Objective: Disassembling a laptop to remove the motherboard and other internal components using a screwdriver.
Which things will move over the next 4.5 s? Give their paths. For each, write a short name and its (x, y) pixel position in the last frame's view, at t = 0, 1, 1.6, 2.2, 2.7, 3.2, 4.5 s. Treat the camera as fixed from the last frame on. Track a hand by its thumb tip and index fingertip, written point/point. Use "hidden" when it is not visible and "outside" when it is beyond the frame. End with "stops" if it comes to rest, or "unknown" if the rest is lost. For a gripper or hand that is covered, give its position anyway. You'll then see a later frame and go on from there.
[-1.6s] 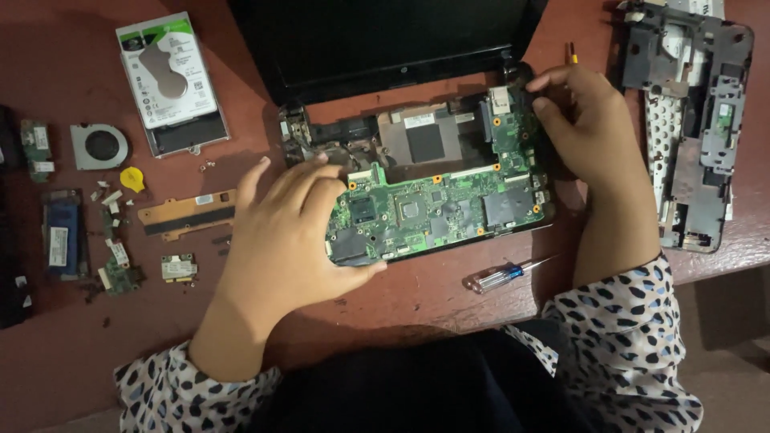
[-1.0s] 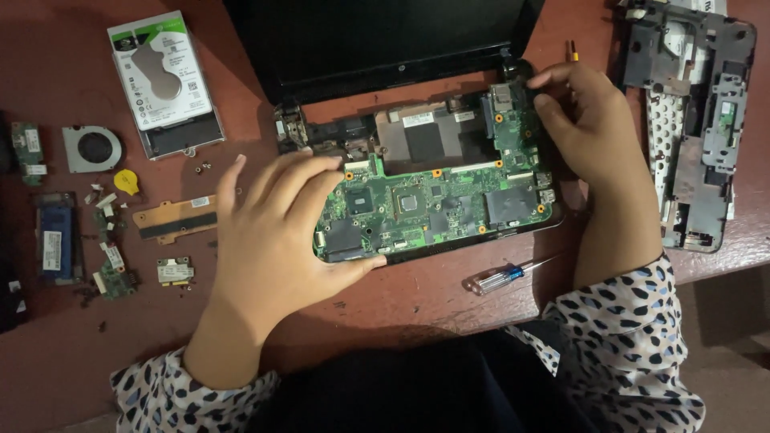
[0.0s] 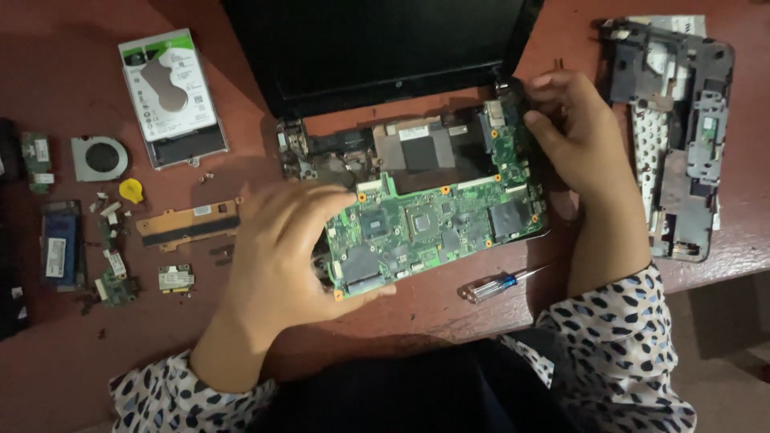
green L-shaped motherboard: (445, 223) (431, 231) (440, 228) (397, 222) (401, 243) (400, 216) (443, 131)
black laptop with opened chassis: (398, 106) (398, 106) (398, 106) (398, 106) (398, 106) (408, 103) outside
left hand: (394, 290)/(354, 200) (375, 281)/(341, 229) (405, 227)/(329, 140) (347, 223)/(304, 158) (329, 246)/(282, 164) (322, 232)/(255, 133) (330, 170)/outside
right hand: (533, 117)/(534, 90) (526, 126)/(522, 121) (516, 129)/(509, 104) (515, 129)/(507, 105) (525, 128)/(520, 105) (548, 131)/(536, 122) (556, 121)/(584, 51)

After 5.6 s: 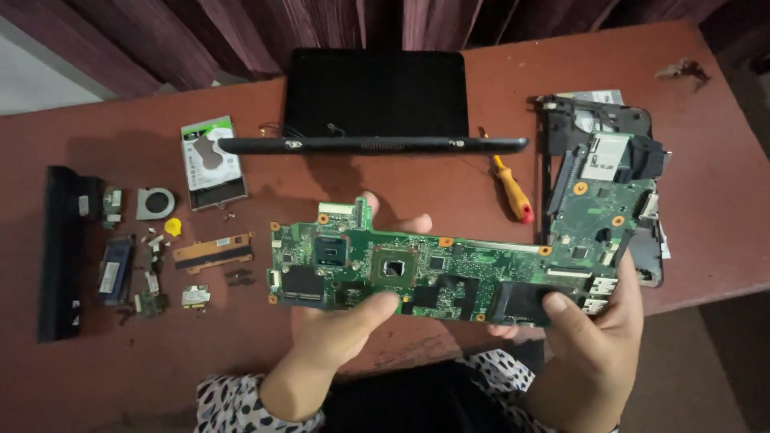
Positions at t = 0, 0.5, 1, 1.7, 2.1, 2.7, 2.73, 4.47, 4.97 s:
green L-shaped motherboard: (455, 277) (438, 284) (440, 290) (448, 293) (501, 297) (431, 304) (433, 305) (451, 364) (552, 264)
left hand: (390, 291)/(371, 204) (378, 299)/(353, 241) (377, 315)/(351, 249) (385, 318)/(367, 258) (384, 276)/(352, 225) (460, 406)/(442, 314) (462, 407)/(446, 317) (445, 304)/(490, 308) (540, 396)/(590, 286)
right hand: (550, 296)/(580, 228) (517, 290)/(572, 220) (512, 294)/(566, 222) (524, 295)/(586, 222) (553, 325)/(640, 312) outside/(438, 360) outside/(455, 342) (455, 422)/(456, 401) unknown

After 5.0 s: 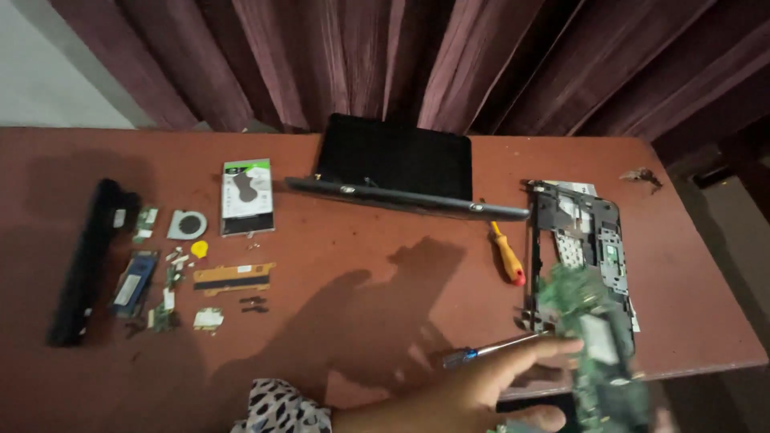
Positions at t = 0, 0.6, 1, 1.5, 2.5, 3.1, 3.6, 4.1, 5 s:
green L-shaped motherboard: (543, 326) (605, 275) (584, 274) (577, 266) (581, 252) (440, 240) (400, 259) (403, 264) (403, 274)
black laptop with opened chassis: (397, 188) (393, 195) (391, 205) (385, 213) (392, 211) stops
black and gray palmrest frame: (580, 250) (580, 250) (580, 250) (580, 250) (580, 250) (580, 250) (580, 250) (576, 271) (531, 270)
left hand: (552, 415)/(580, 341) (350, 244)/(339, 210) (338, 290)/(325, 282) (343, 320)/(346, 327) (355, 319)/(370, 317) (360, 327)/(342, 243) (361, 320)/(370, 256) (381, 325)/(385, 288) (376, 321)/(367, 284)

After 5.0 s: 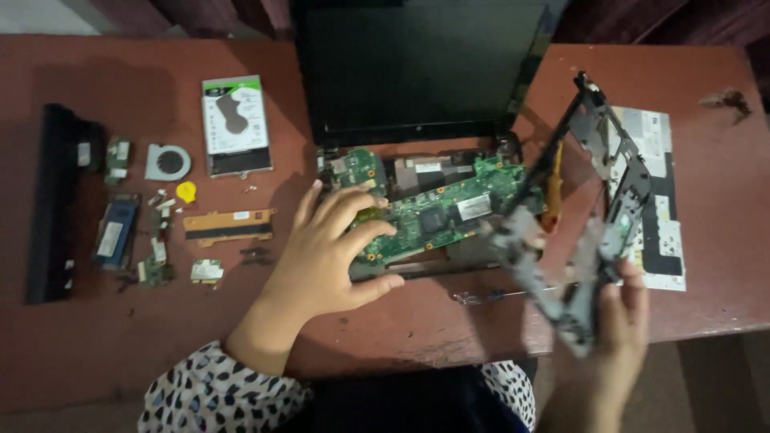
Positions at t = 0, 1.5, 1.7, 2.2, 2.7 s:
black and gray palmrest frame: (580, 216) (450, 223) (450, 224) (439, 232) (475, 232)
left hand: (402, 278)/(391, 234) (366, 230)/(356, 219) (369, 237)/(364, 218) (371, 333)/(363, 302) (406, 394)/(397, 312)
right hand: (604, 290)/(616, 267) (477, 318)/(477, 296) (527, 297)/(526, 295) (483, 312)/(506, 265) (464, 322)/(488, 260)

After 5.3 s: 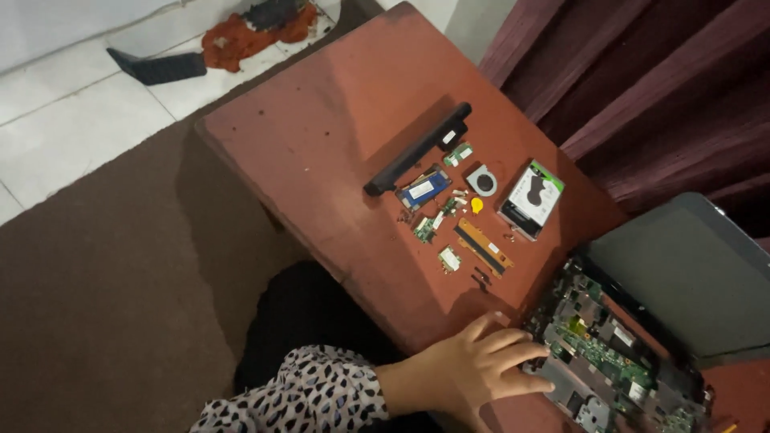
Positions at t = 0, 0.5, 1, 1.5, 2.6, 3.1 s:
left hand: outside/(553, 379) outside/(554, 386) outside/(546, 392) (433, 237)/(463, 239) (433, 200)/(438, 215) (425, 196)/(416, 187)

